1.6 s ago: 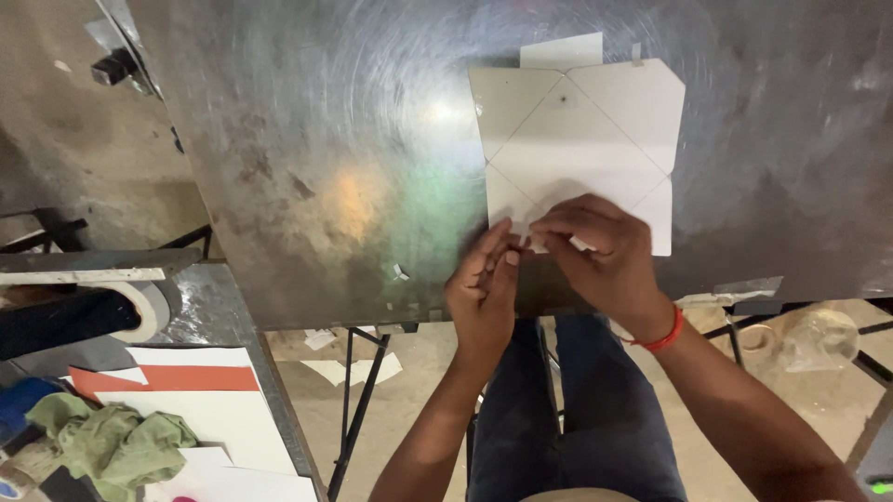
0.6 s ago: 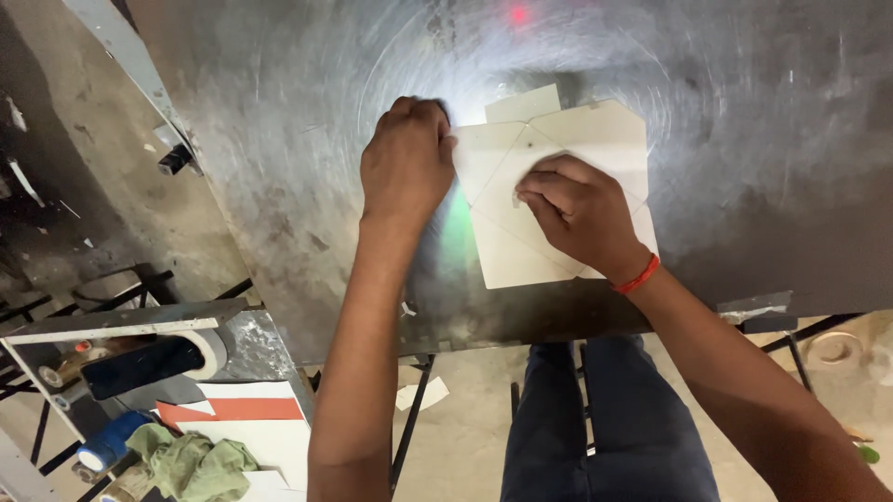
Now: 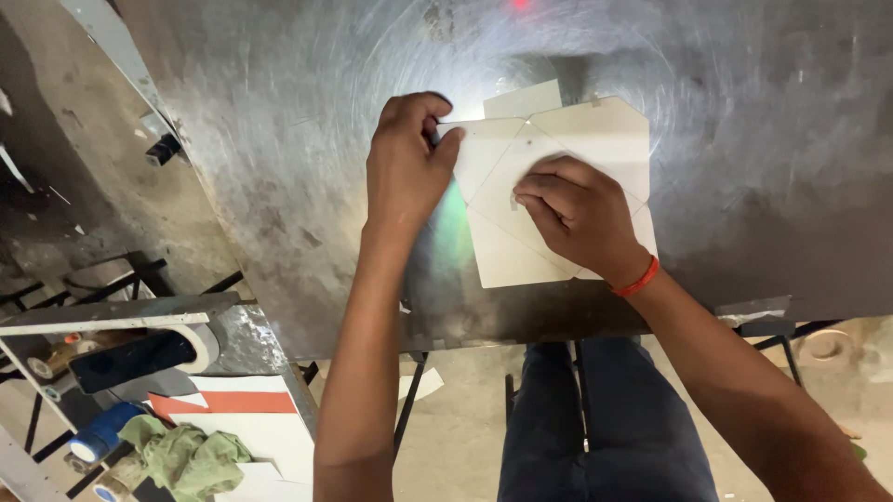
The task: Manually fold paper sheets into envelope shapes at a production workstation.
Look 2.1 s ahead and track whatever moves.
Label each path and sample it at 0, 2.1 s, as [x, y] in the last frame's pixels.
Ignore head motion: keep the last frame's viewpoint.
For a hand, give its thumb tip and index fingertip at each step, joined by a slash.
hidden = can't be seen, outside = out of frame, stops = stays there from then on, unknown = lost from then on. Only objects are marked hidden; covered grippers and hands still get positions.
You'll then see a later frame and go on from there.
white creased envelope blank: [554, 192] [524, 191]
left hand: [455, 134]/[442, 115] [438, 132]/[419, 127]

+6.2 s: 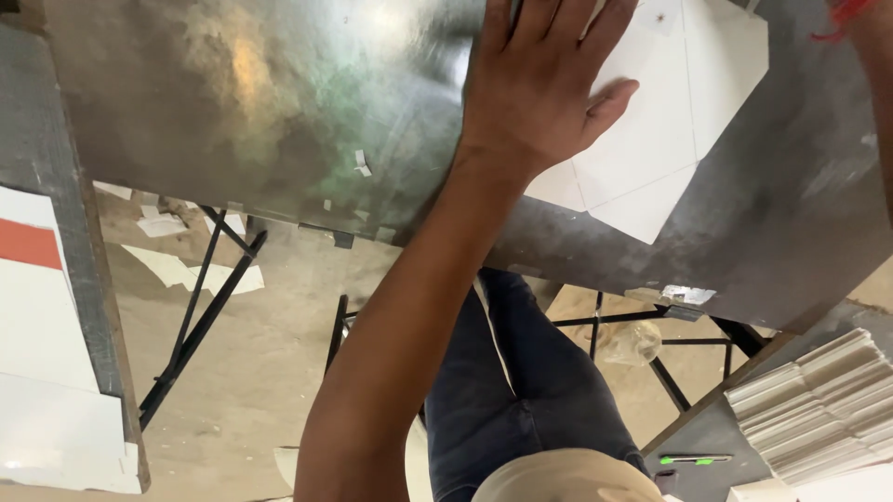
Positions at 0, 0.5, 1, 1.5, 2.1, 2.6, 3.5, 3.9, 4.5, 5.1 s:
small white tape tab: [361, 163] [361, 163] [361, 163] [361, 163] [361, 163] [476, 155] [704, 138] [675, 156] [681, 151] [694, 150]
left hand: [625, 79]/outside [621, 74]/outside [615, 69]/outside [612, 70]/outside [598, 60]/outside [575, 56]/outside [680, 163]/[673, 130] [658, 166]/[650, 159] [646, 170]/[651, 155] [650, 178]/[634, 138]

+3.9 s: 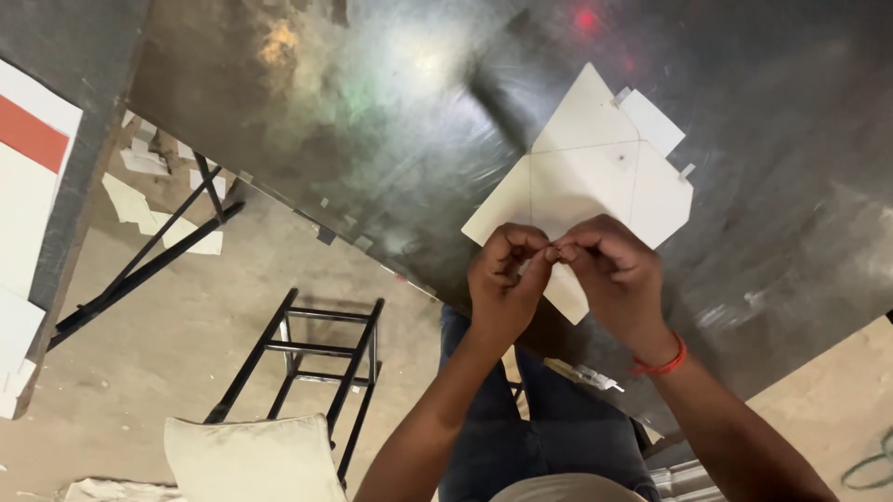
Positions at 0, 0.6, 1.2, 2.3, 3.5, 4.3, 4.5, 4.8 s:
small white tape tab: [554, 247] [558, 244] [568, 246] [570, 230] hidden hidden hidden hidden
left hand: [551, 252]/[545, 244] [542, 253]/[548, 241] [541, 260]/[536, 223] [544, 245]/[550, 236] [535, 181]/[509, 167] [550, 163]/[533, 143] [554, 159]/[538, 147] [552, 148]/[537, 146]
right hand: [566, 247]/[562, 247] [565, 254]/[567, 240] [581, 246]/[578, 240] [567, 243]/[579, 232] [578, 242]/[580, 234] [588, 241]/[593, 225] stops

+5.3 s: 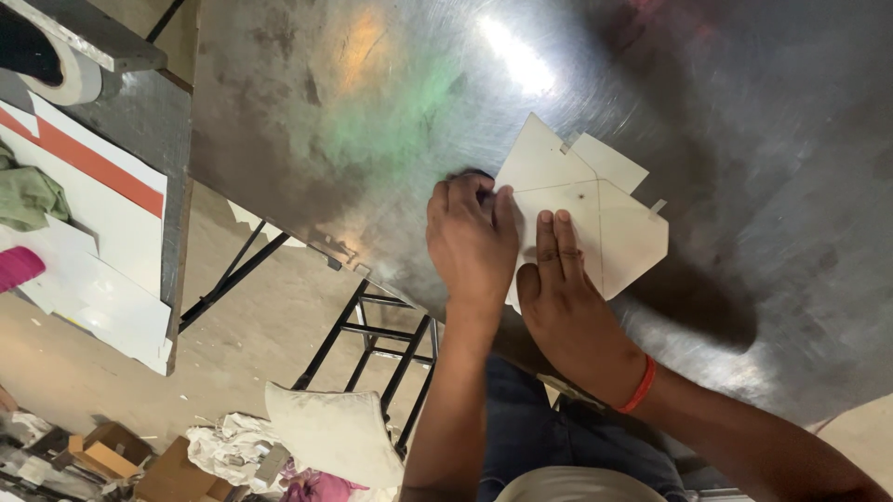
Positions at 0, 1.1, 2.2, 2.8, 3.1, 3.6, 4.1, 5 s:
left hand: [504, 191]/[487, 187] [509, 127]/[531, 96] [527, 136]/[537, 102] [524, 129]/[539, 95] [545, 127]/[521, 123] [517, 178]/[497, 184] [511, 166]/[493, 172] [506, 165]/[493, 169]
right hand: [536, 282]/[546, 269] [548, 279]/[549, 273] [550, 275]/[550, 275] [543, 274]/[548, 271] [545, 270]/[546, 265] [544, 280]/[552, 264] [544, 270]/[547, 264] [549, 218]/[549, 208]

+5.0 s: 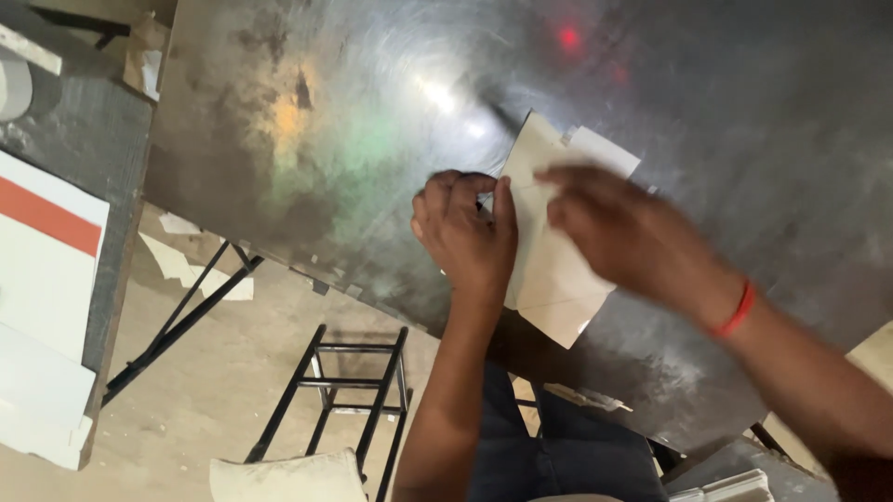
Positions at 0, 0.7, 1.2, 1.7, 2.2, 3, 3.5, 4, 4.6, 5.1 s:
white creased envelope blank: [565, 234] [555, 240] [556, 243] [555, 241] [555, 245] stops
left hand: [504, 182]/[491, 187] [497, 190]/[490, 190] [495, 194]/[492, 191] [494, 192]/[491, 190] [494, 195]/[486, 191] [510, 210]/[495, 172] [509, 209]/[494, 174] [504, 211]/[490, 193] [520, 180]/[500, 183] [546, 183]/[522, 185]
right hand: [563, 224]/[561, 215] [505, 148]/[506, 150] [505, 157]/[497, 152] [508, 168]/[503, 159] [509, 171]/[512, 165] [485, 150]/[498, 146] [497, 150]/[498, 149] [498, 188]/[498, 177] [581, 229]/[554, 193] [594, 243]/[583, 208]

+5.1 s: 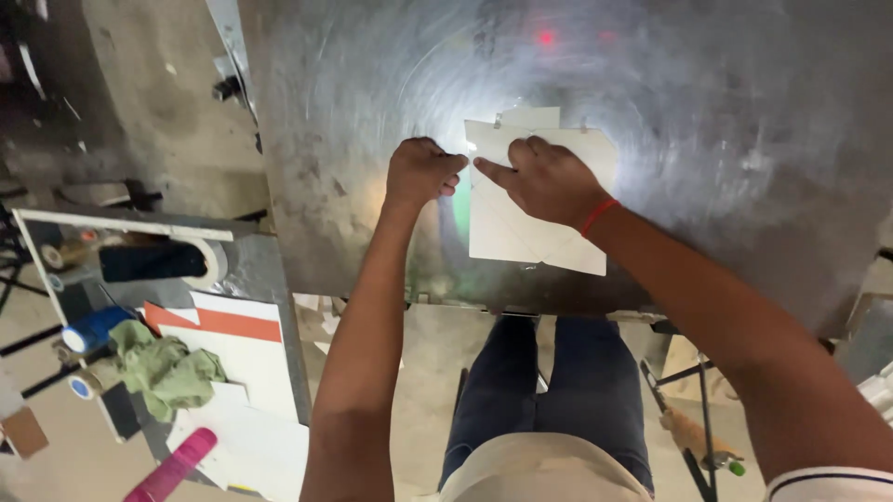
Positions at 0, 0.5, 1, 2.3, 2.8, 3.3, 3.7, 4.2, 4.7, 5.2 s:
left hand: [462, 159]/[449, 168] [468, 164]/[456, 174] [449, 175]/[431, 195] unknown
right hand: [510, 179]/[477, 160] [517, 185]/[485, 167] [502, 185]/[478, 168] [527, 201]/[501, 178] [528, 207]/[501, 186] [526, 203]/[502, 182] [539, 192]/[513, 172] [544, 192]/[511, 172] [540, 189]/[511, 169] [537, 188]/[508, 169]

